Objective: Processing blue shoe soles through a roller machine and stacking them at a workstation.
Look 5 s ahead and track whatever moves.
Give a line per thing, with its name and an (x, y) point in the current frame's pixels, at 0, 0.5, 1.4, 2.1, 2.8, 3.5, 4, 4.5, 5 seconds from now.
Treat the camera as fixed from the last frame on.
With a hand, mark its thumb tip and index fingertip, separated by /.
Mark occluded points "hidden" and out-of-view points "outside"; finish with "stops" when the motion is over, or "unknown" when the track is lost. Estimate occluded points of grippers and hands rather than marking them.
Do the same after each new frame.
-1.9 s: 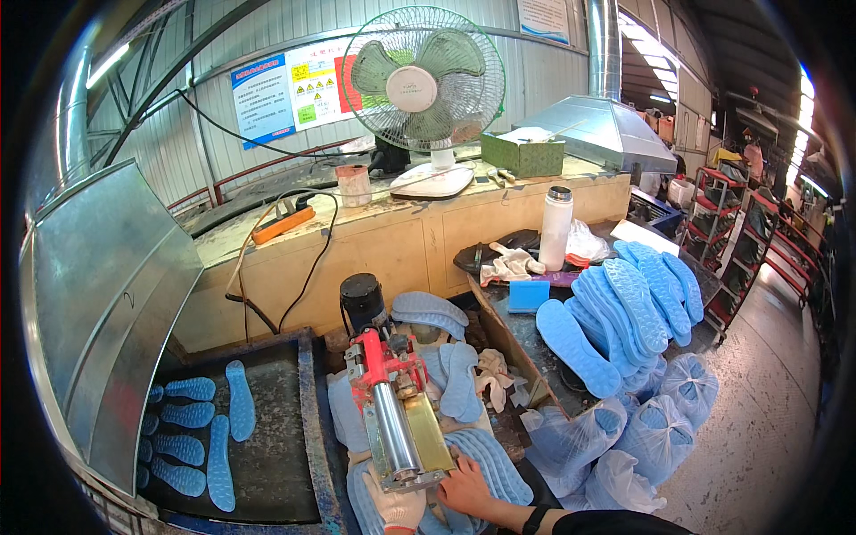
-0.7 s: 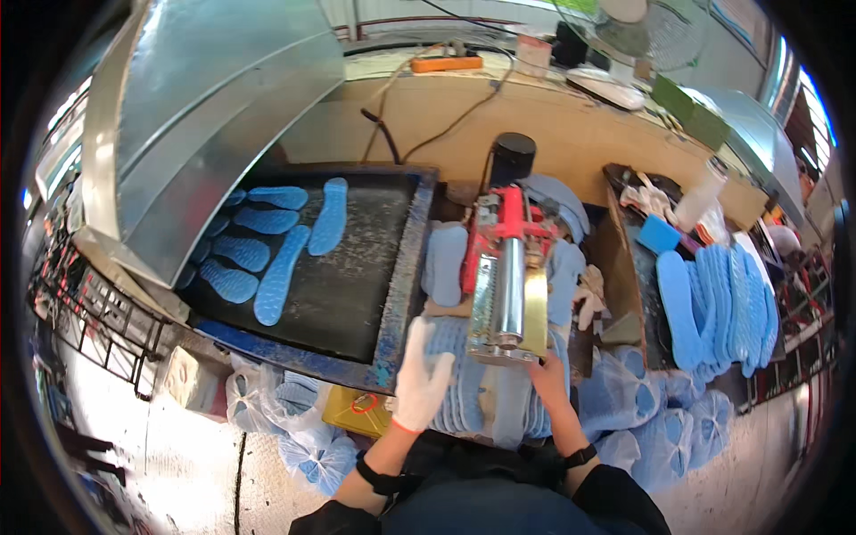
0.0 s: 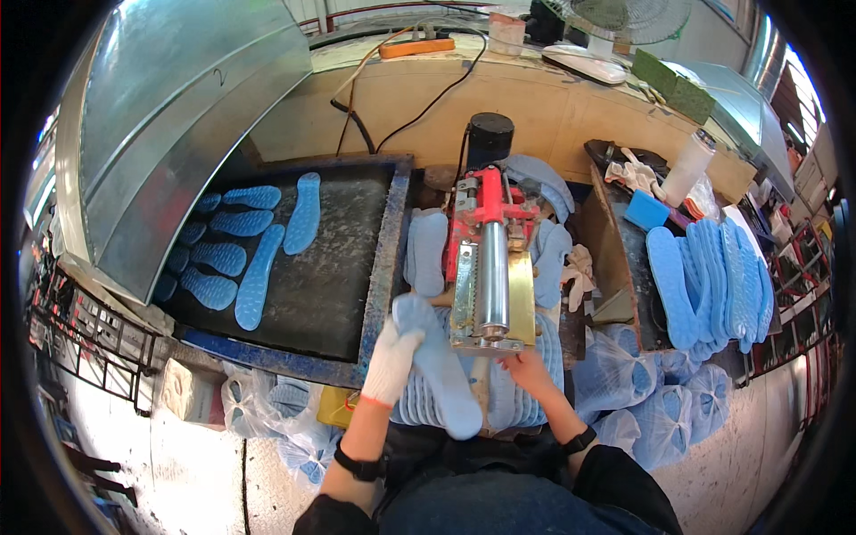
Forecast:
blue shoe sole: (437, 364) (446, 256) (423, 319) (460, 282) (415, 374) (502, 388) (529, 285) (500, 298) (466, 299)
left hand: (420, 333)/(421, 314) (447, 279)/(442, 254) (411, 322)/(413, 297) (441, 295)/(460, 265) (418, 343)/(440, 309) (405, 382)/(377, 312) (392, 376)/(385, 328) (410, 311)/(409, 251) (432, 299)/(430, 260)
right hand: (498, 354)/(498, 359) (496, 361)/(504, 364) (495, 363)/(503, 365) (494, 362)/(502, 364) (495, 361)/(501, 363) (512, 382)/(508, 349) (565, 316)/(560, 283) (574, 329)/(575, 321) (509, 356)/(515, 353)

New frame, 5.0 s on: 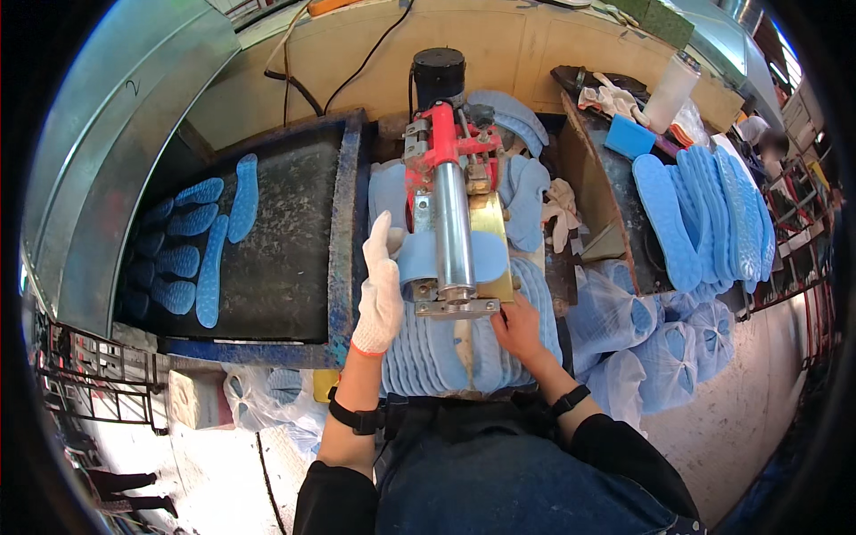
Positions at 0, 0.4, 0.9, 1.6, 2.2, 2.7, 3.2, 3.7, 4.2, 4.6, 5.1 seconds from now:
blue shoe sole: (431, 257) (406, 318) (291, 297) (269, 289) stops
blue shoe sole: hidden hidden (461, 322) (450, 320) (518, 228) (488, 228) (446, 225) (422, 271) (302, 250) (292, 232) (271, 241)
left hand: (387, 264)/(383, 219) (371, 302)/(387, 282) (255, 294)/(276, 280) (254, 334)/(244, 320) (261, 352)/(252, 322) (368, 250)/(359, 196) (422, 234)/(408, 199) (403, 274)/(417, 253) (259, 252)/(290, 231) (252, 219)/(271, 222) (256, 288)/(251, 264)
right hand: (494, 309)/(500, 306) (492, 311)/(495, 308) (449, 329)/(462, 299) (448, 328)/(459, 301) (551, 254)/(539, 226) (545, 258)/(549, 220) (500, 313)/(508, 281) (501, 307)/(510, 272) (497, 314)/(496, 283) (496, 322)/(496, 293) (495, 308)/(501, 293)

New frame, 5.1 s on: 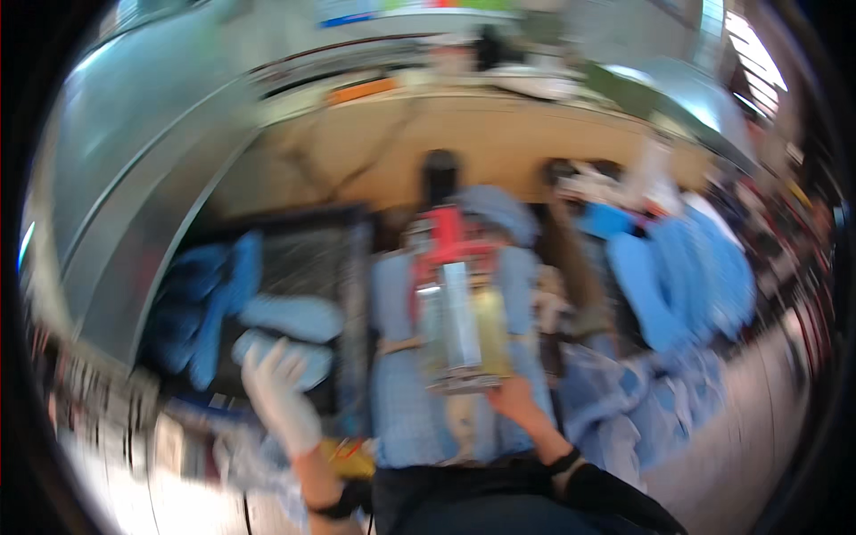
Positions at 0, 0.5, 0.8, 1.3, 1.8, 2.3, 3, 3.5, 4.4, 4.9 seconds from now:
blue shoe sole: (508, 417) (520, 363) (487, 311) (477, 316) (438, 314) (403, 367) (295, 269) (285, 273) stops
blue shoe sole: hidden hidden hidden hidden hidden hidden (446, 398) (442, 400) (513, 349) (479, 315)
left hand: (270, 359)/(263, 336) (314, 397)/(312, 372) (321, 403)/(316, 382) (342, 384)/(336, 353) (368, 312)/(371, 295) (371, 354)/(397, 346) (261, 259)/(283, 250) (252, 256)/(254, 260) (345, 374)/(345, 359) (344, 370)/(337, 348)
right hand: (486, 385)/(492, 371) (529, 358)/(535, 326) (521, 330)/(506, 302) (510, 343)/(515, 317) (466, 394)/(465, 378) (484, 392)/(480, 376) (444, 418)/(456, 381) (443, 413)/(455, 396) (515, 356)/(514, 338) (512, 333)/(501, 307)

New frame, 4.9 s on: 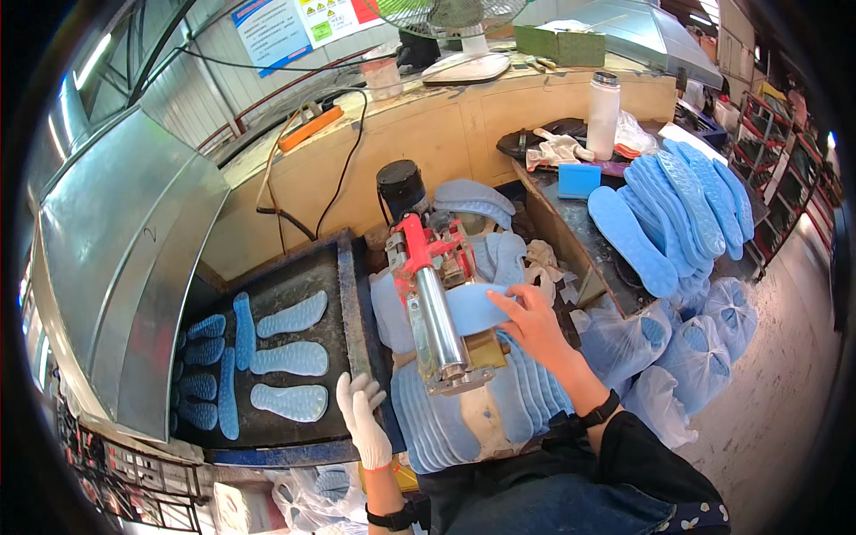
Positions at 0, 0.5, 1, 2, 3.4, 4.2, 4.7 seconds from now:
blue shoe sole: (472, 309) (455, 320) (414, 361) (337, 266) (271, 291) stops
left hand: (360, 390)/(351, 372) (390, 328)/(369, 287) (392, 368)/(395, 346) (339, 251)/(317, 252) (433, 368)/(423, 351) (445, 364)/(436, 361) (423, 376)/(433, 365)
right hand: (511, 318)/(490, 296) (498, 367)/(509, 342) (495, 386)/(493, 378) (548, 380)/(542, 366) (488, 374)/(498, 329) (481, 369)/(480, 344) (491, 374)/(495, 346)

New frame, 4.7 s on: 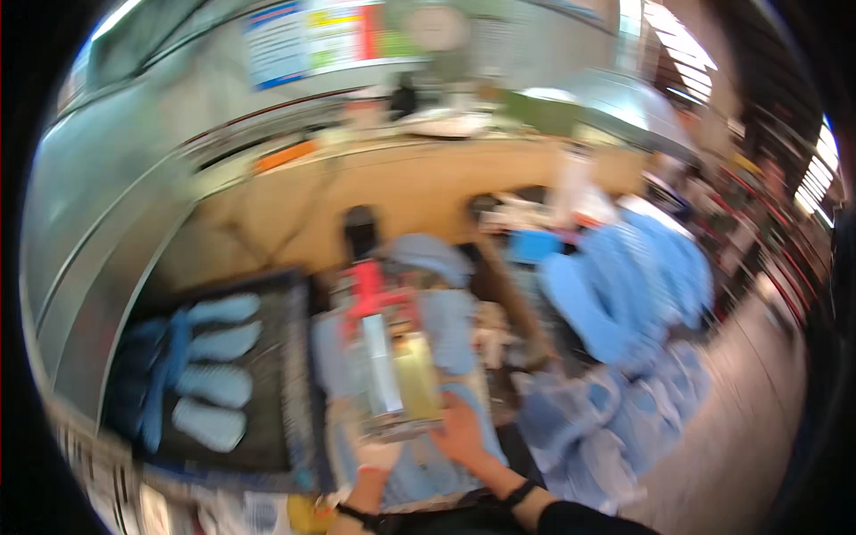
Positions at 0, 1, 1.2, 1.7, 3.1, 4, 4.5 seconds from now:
left hand: (366, 419)/(378, 410) (407, 412)/(388, 399) stops

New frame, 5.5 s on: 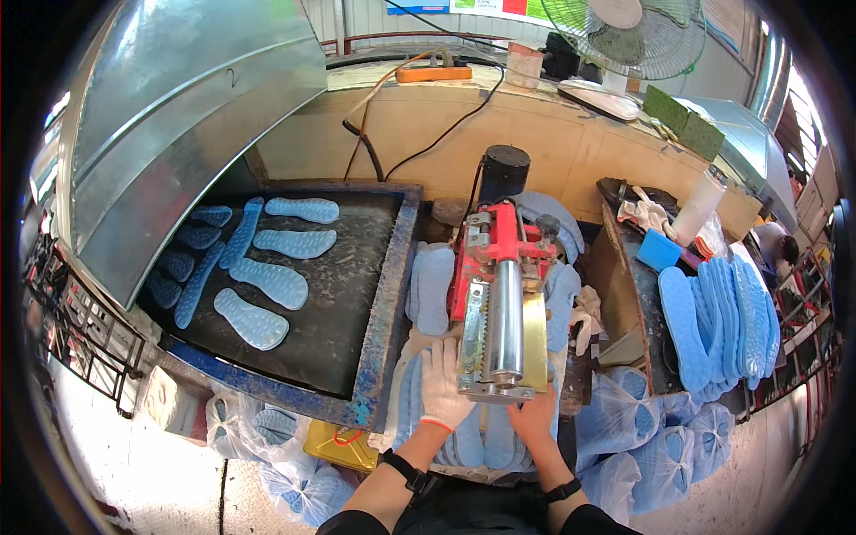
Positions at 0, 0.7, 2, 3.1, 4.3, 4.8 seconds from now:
left hand: (477, 375)/(464, 347) (478, 373)/(465, 348) (481, 375)/(465, 344) (479, 377)/(463, 347) (477, 370)/(462, 344) (454, 363)/(433, 336)
right hand: (505, 400)/(519, 373) (505, 401)/(521, 372) (504, 402)/(520, 372) (504, 401)/(521, 372) (511, 396)/(520, 373) (581, 367)/(581, 355)

